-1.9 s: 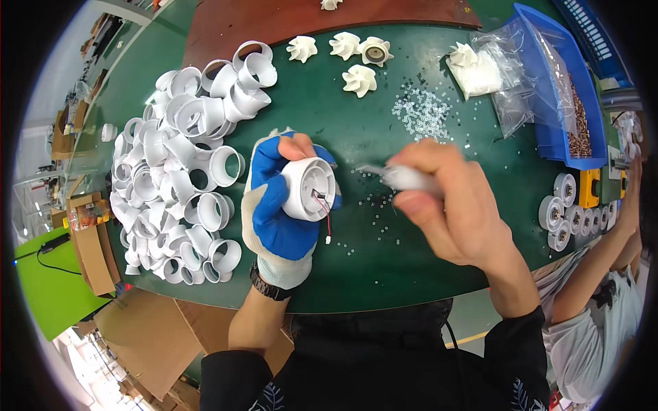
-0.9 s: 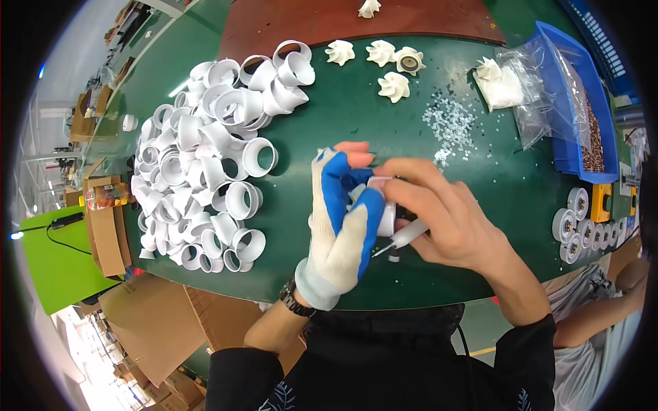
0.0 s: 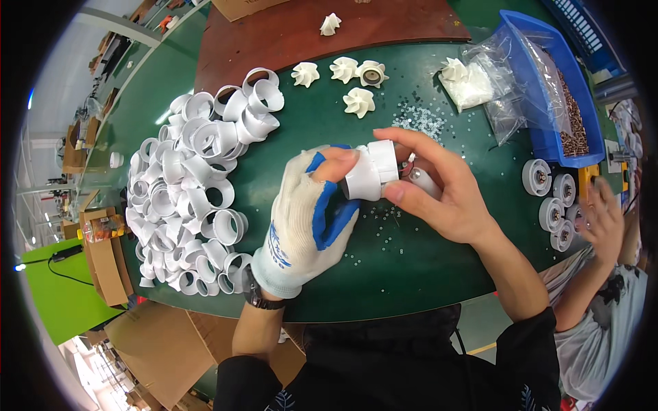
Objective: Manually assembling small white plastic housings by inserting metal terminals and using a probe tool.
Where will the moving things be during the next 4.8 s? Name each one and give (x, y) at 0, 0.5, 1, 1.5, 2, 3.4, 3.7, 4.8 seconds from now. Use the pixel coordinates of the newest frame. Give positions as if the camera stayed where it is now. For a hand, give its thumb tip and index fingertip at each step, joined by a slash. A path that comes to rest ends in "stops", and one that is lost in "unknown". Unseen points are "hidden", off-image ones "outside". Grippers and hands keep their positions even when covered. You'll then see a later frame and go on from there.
grey probe tool with metal tip: (424, 182) (417, 180) (416, 181) (416, 184) (411, 196) (517, 330) (419, 179) (402, 188)
white round motor housing: (383, 162) (373, 174) (371, 179) (372, 185) (365, 196) hidden hidden hidden
white flared plastic shroud: (360, 175) (347, 184) (344, 187) (345, 191) (338, 194) hidden hidden hidden
left hand: (351, 211)/(349, 161) (368, 224)/(341, 163) (370, 224)/(336, 164) (366, 225)/(340, 170) (347, 225)/(352, 197) (351, 200)/(359, 157) (357, 199)/(357, 169) (331, 181)/(354, 169)
right hand: (389, 198)/(381, 136) (384, 191)/(366, 143) (378, 192)/(364, 153) (378, 202)/(364, 175) (378, 217)/(363, 157) (468, 355)/(432, 321) (413, 186)/(398, 160) (394, 199)/(380, 168)

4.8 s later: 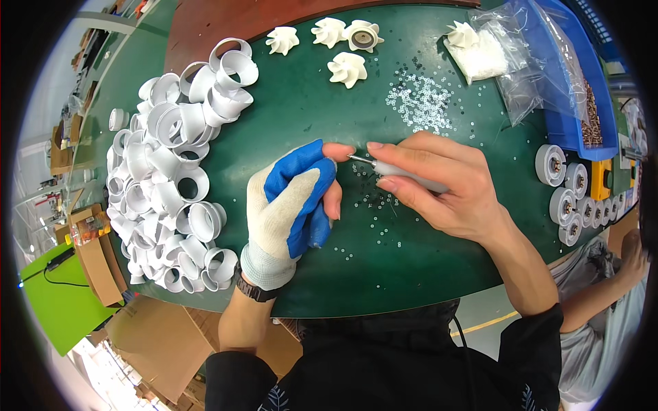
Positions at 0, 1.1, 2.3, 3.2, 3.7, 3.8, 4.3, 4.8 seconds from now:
grey probe tool with metal tip: (401, 174) (399, 177) (403, 170) (408, 167) (401, 171) (401, 171) (439, 170) (552, 175)
left hand: (315, 166)/(343, 151) (321, 161)/(341, 156) (288, 156)/(321, 144) (273, 154)/(322, 144) (258, 145)/(329, 144) (256, 148)/(332, 146) (347, 167)/(330, 144) (345, 106)/(326, 64)
right hand: (391, 186)/(374, 149) (389, 189)/(372, 153) (391, 179)/(380, 146) (393, 174)/(385, 140) (388, 182)/(378, 149) (387, 181)/(377, 148) (415, 186)/(427, 165) (538, 175)/(558, 166)

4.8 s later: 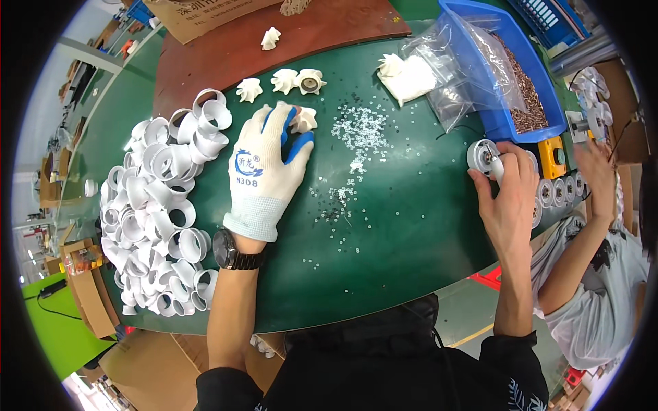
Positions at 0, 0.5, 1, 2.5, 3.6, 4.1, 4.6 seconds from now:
grey probe tool with metal tip: (496, 167) (420, 165) (395, 158) (328, 218) (394, 179) (389, 184) (385, 190)
white round motor housing: (483, 157) (370, 161) (335, 168) (294, 220) (344, 167) (334, 174) (327, 182)
white plastic impeller: (302, 119) (299, 157) (307, 163) hidden (318, 169) hidden hidden
white flared plastic shroud: (214, 116) (214, 116) (214, 116) (214, 116) (245, 132) (311, 182) (306, 190)
left hand: (302, 141)/(284, 108) (296, 191)/(272, 144) (301, 200)/(290, 168) (291, 223)/(299, 188) (240, 129)/(235, 113) (311, 214)/(288, 161) (321, 218)/(291, 166)
right hand: (482, 171)/(498, 158) (372, 181)/(392, 153) (333, 218)/(373, 167) (325, 232)/(324, 205) (341, 206)/(332, 142) (334, 214)/(325, 140) (333, 224)/(319, 153)

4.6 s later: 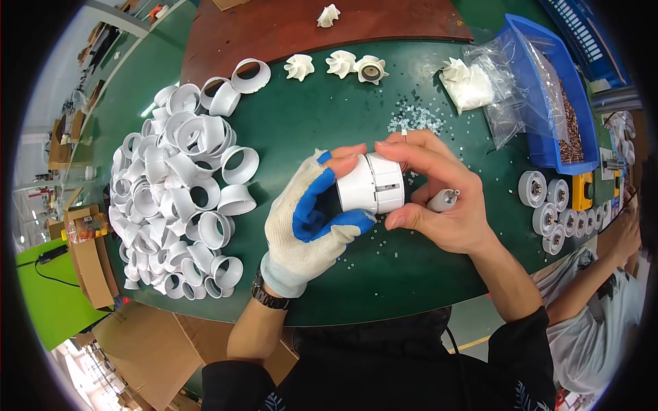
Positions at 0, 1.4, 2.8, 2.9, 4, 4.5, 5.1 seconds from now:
grey probe tool with metal tip: (443, 200) (464, 272) (503, 223) (506, 219) (396, 191) (396, 191) (407, 185)
white round motor housing: (385, 183) (329, 220) hidden hidden hidden hidden hidden
white flared plastic shroud: (356, 186) (298, 209) hidden hidden hidden hidden hidden
left hand: (371, 220)/(345, 159) (329, 256)/(331, 204) (349, 210)/(358, 174) (362, 215)/(373, 175) (312, 179)/(332, 162) (319, 187)/(341, 169) (351, 227)/(365, 192)
right hand: (383, 228)/(379, 150) (398, 362)/(384, 218) outside/(455, 371) (474, 252)/(466, 170) (386, 200)/(375, 167) (384, 201)/(374, 168) (391, 194)/(384, 158)

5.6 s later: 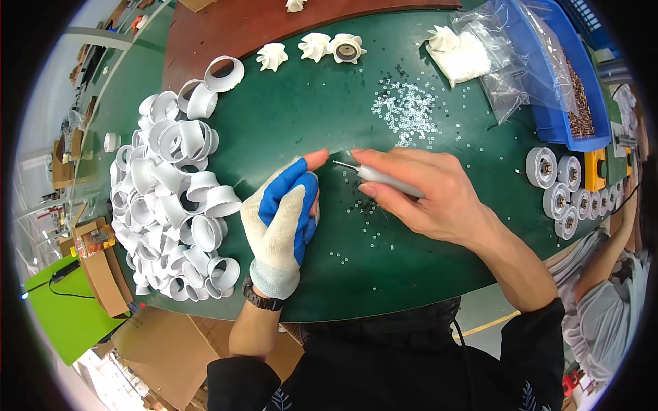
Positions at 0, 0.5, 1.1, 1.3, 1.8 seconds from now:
grey probe tool with metal tip: (385, 179) (384, 179) (449, 193) (543, 190) (475, 179)
white round motor housing: (542, 166) (542, 166) (542, 166) (543, 168) (423, 170)
white plastic impeller: (271, 57) (271, 57) (298, 101) (306, 115) (342, 162)
left hand: (296, 179)/(312, 155) (310, 189)/(317, 156) (283, 70)/(268, 46) (309, 129)/(292, 97) (332, 200)/(304, 151)
right hand: (373, 190)/(358, 155) (371, 189)/(354, 153) (418, 199)/(450, 190) (527, 192)/(549, 188) (424, 197)/(457, 174)

